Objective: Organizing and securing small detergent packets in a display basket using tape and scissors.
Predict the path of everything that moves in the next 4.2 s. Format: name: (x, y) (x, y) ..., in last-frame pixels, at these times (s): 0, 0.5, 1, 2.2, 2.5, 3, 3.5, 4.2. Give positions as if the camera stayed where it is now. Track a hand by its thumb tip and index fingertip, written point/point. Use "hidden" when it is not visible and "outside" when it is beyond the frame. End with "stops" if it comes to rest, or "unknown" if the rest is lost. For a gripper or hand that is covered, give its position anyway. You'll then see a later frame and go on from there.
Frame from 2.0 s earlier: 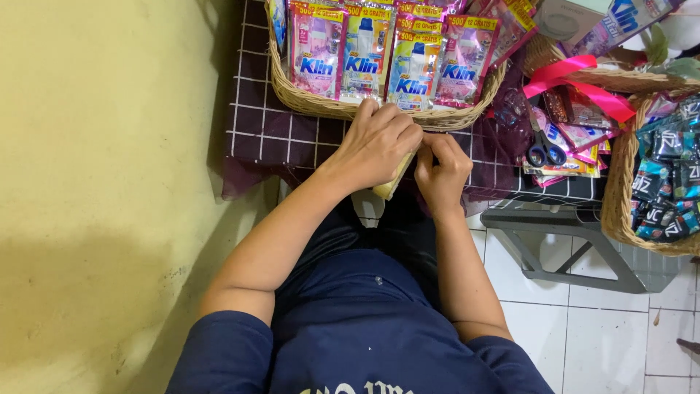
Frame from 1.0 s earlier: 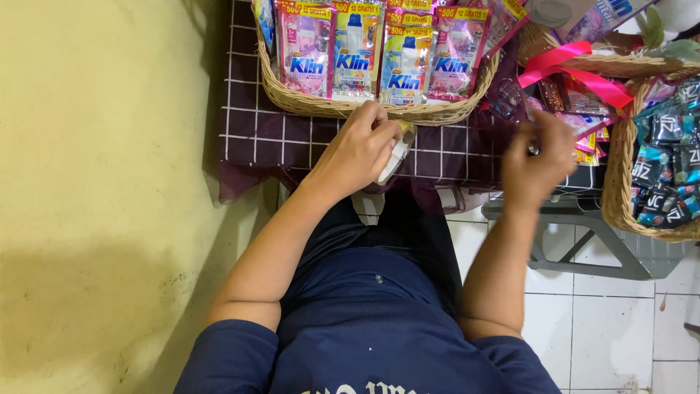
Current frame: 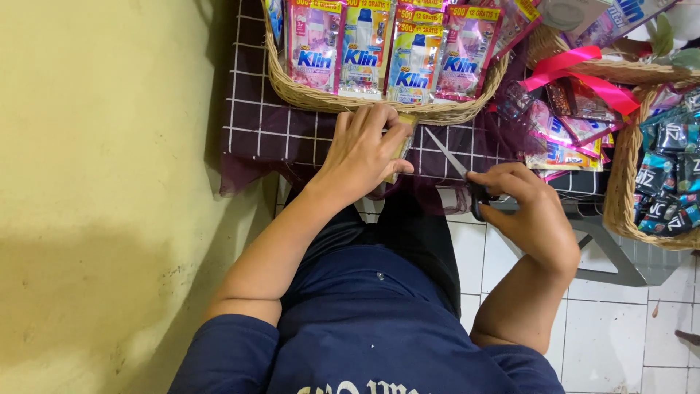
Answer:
roll of yellowish clear tape: (397, 148) (400, 145) (405, 144) (414, 147) stops
black-handled scissors: (465, 175) (443, 162) (451, 169) (550, 130) stops
left hand: (411, 168)/(406, 130) (418, 174)/(410, 141) (424, 172)/(413, 149) (428, 181)/(431, 129) (425, 182)/(428, 132) (422, 179)/(423, 128) (424, 178)/(410, 124) (420, 181)/(394, 124)
right hand: (483, 213)/(472, 176) (459, 200)/(452, 163) (474, 196)/(457, 170) (448, 141)/(455, 119) (424, 141)/(424, 126) (419, 139)/(425, 136) (424, 126)/(428, 129) (451, 28)/(462, 23)

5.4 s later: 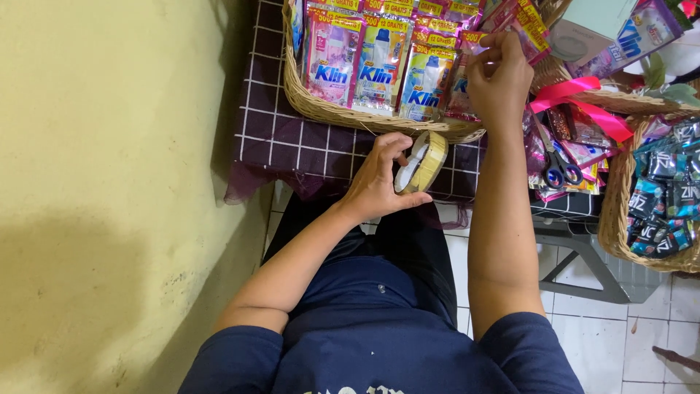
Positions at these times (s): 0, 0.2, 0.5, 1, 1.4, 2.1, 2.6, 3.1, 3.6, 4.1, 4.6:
roll of yellowish clear tape: (421, 163) (422, 163) (423, 164) (422, 164) (422, 163) (448, 168) (536, 125) (530, 122) stops
pink Klin detergent packet: (575, 154) (575, 154) (575, 154) (575, 154) (575, 154) (575, 154) (575, 154) (575, 154) (589, 154) (680, 156) (441, 55)
left hand: (429, 197)/(408, 142) (429, 198)/(409, 142) (429, 199)/(408, 142) (428, 199)/(408, 142) (428, 198)/(409, 142) (431, 197)/(431, 153) (381, 129)/(380, 109) (376, 129)/(379, 110) (376, 128)/(380, 111) (374, 128)/(379, 109) (374, 127)/(376, 107)
right hand: (475, 64)/(483, 45) (468, 53)/(478, 40) (466, 48)/(478, 31) (459, 49)/(481, 43) (472, 61)/(479, 50) (479, 152)/(469, 141) (562, 139)/(568, 146) (584, 178)/(587, 186) (614, 167)/(619, 169) outside (491, 36)/(490, 30)

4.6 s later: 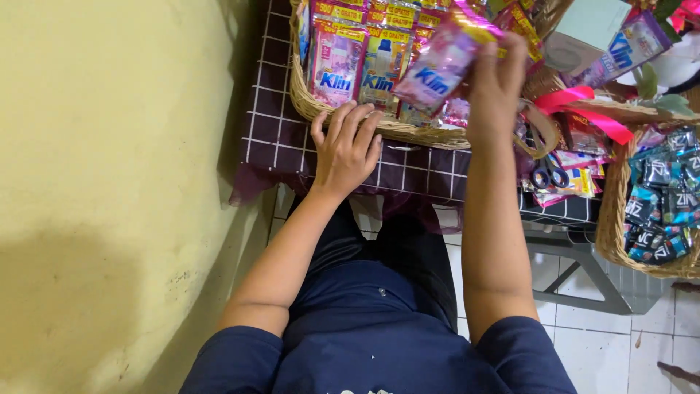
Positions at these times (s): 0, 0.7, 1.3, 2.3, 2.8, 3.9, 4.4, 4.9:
pink Klin detergent packet: (443, 62) (379, 77) stops
left hand: (377, 131)/(379, 111) (392, 129)/(381, 94) (393, 109)/(378, 90) (378, 112)/(378, 88) (377, 110)/(377, 97) (381, 112)/(377, 104) (380, 113)/(378, 98) (381, 112)/(379, 96)
right hand: (490, 45)/(490, 40) (402, 72)/(418, 50) (397, 97)/(399, 76) (394, 114)/(399, 110) (400, 110)/(398, 116) (577, 189)/(593, 193) (579, 187)/(604, 194) (625, 187)/(626, 189)

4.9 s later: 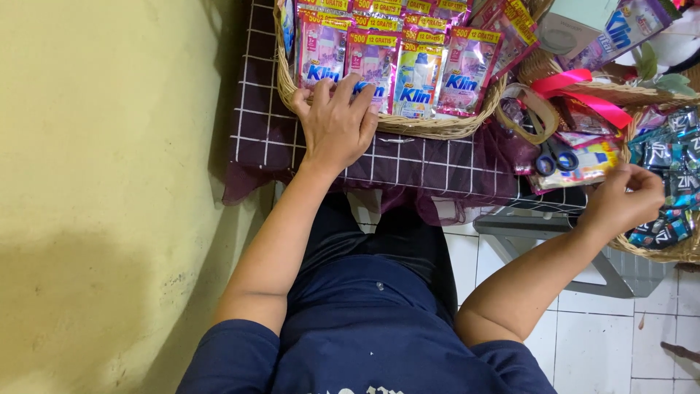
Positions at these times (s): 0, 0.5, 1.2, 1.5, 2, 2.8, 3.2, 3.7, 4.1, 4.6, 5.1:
yellow and blue Klin detergent packet: (580, 166) (658, 153) (453, 117) (534, 72) (451, 66) (431, 70) (428, 76) (426, 59) (437, 65) (427, 64) (434, 69)
left hand: (373, 102)/(370, 85) (374, 102)/(372, 83) (442, 153)/(430, 149) (420, 122)/(410, 89) (412, 113)/(399, 85) (400, 88)/(402, 46) (403, 91)/(400, 72) (402, 92)/(394, 58) (406, 100)/(401, 90) (415, 98)/(397, 70) (411, 94)/(403, 68)
right hand: (628, 167)/(629, 169) outside (472, 127)/(475, 125) (538, 97)/(537, 103) (468, 76)/(474, 59) (442, 92)/(471, 51) (433, 91)/(449, 73) (433, 98)/(442, 81) (434, 99)/(429, 98) (432, 100)/(427, 106) (438, 103)/(459, 79)

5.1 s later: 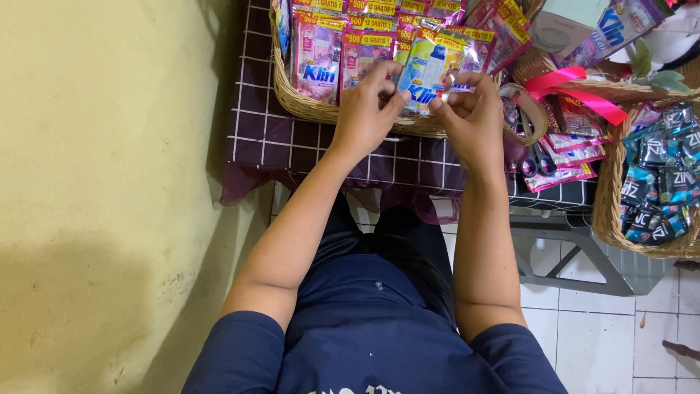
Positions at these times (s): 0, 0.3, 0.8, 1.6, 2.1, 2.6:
yellow and blue Klin detergent packet: (430, 71) (422, 76) (419, 81) stops
left hand: (408, 96)/(400, 70) (401, 100)/(406, 59) (398, 96)/(403, 79) (413, 93)/(399, 93) (422, 104)/(408, 91) (423, 107)/(410, 88)
right hand: (435, 105)/(455, 80) (436, 109)/(442, 79) (437, 110)/(436, 87) (439, 104)/(427, 98) (444, 104)/(430, 92) (438, 102)/(418, 94)

